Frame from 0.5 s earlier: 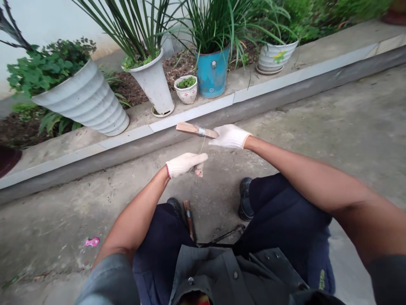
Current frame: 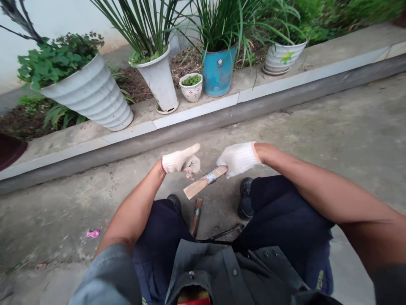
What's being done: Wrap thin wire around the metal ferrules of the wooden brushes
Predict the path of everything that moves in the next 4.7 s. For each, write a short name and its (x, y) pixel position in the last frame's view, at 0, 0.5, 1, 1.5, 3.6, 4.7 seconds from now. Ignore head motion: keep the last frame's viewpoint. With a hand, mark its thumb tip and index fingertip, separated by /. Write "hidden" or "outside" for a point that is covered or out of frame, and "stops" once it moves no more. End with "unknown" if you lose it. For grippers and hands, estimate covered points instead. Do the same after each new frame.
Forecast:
long wooden stick with wire coil: (217, 174) (210, 147) (211, 152) (215, 162) (204, 173) (209, 171)
short wooden stick wound with wire: (197, 217) (197, 216) (186, 217) (188, 212) stops
thin metal wire: (200, 176) (201, 161) hidden hidden hidden hidden
left hand: (201, 147)/(195, 171) (204, 157)/(205, 163) (200, 165)/(200, 169) (207, 168)/(206, 173) (197, 152)/(187, 161) (203, 171)/(200, 175)
right hand: (227, 175)/(228, 171) (218, 152)/(219, 150) (212, 167)/(218, 165) (222, 165)/(222, 164) (209, 184)/(214, 178) (218, 184)/(221, 180)

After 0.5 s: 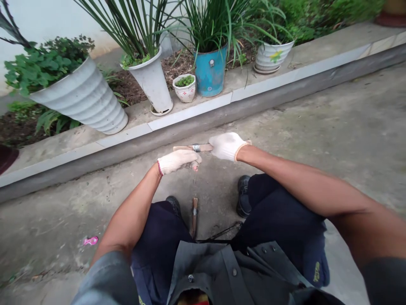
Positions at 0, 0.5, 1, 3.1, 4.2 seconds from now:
long wooden stick with wire coil: (206, 147) (206, 152) (211, 161) (200, 173) (205, 171)
short wooden stick wound with wire: (195, 217) (184, 218) (185, 213) stops
left hand: (199, 157)/(201, 163) (196, 165)/(196, 169) (203, 168)/(202, 173) (192, 153)/(183, 162) (200, 171)/(197, 175)
right hand: (213, 151)/(214, 150) (208, 166)/(213, 164) (218, 165)/(218, 163) (205, 183)/(211, 177) (214, 184)/(218, 179)

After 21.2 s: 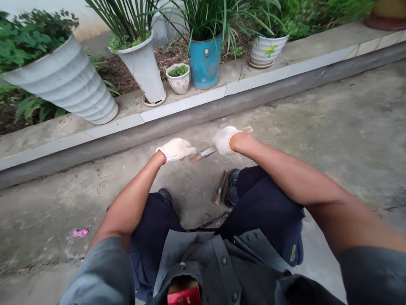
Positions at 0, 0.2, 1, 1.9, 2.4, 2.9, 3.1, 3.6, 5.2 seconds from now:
long wooden stick with wire coil: (213, 150) (208, 135) (211, 142) (207, 145) (205, 130) (212, 147) (205, 134) (212, 162) (205, 138)
thin metal wire: hidden hidden hidden hidden hidden hidden (192, 144) (193, 162) hidden
left hand: (196, 150)/(187, 157) (200, 151)/(195, 158) (197, 153)/(190, 159) (197, 150)/(191, 157) (197, 152)/(193, 160) (199, 160)/(192, 165) (198, 155)/(193, 162) (193, 154)/(188, 160) (202, 157)/(200, 163)
right hand: (221, 152)/(221, 149) (211, 138)/(215, 134) (216, 143)/(216, 142) (215, 146)/(216, 143) (207, 145)/(213, 141) (220, 151)/(219, 147) (211, 141)/(215, 138) (220, 168)/(222, 164) (210, 145)/(214, 141)

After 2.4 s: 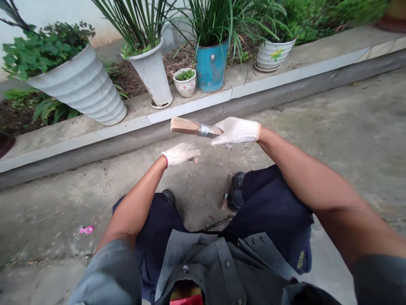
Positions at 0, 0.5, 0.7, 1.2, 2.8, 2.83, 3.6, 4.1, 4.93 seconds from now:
long wooden stick with wire coil: (211, 131) (218, 149) (211, 136) (217, 163) (210, 140) (209, 139) (217, 169) (207, 137) hidden
thin metal wire: hidden hidden (198, 145) (198, 163) hidden hidden hidden hidden hidden
left hand: (202, 153)/(198, 160) (204, 161)/(197, 165) (203, 155)/(198, 163) (198, 155)/(193, 160) (207, 158)/(205, 164) (207, 157)/(205, 164) (202, 165)/(194, 169) (206, 158)/(204, 165) (208, 168)/(204, 173)
right hand: (212, 146)/(218, 142) (225, 152)/(224, 149) (216, 143)/(220, 140) (224, 169)/(227, 165) (215, 146)/(219, 143) (214, 146)/(218, 143) (228, 172)/(226, 170) (210, 148)/(216, 145) unknown

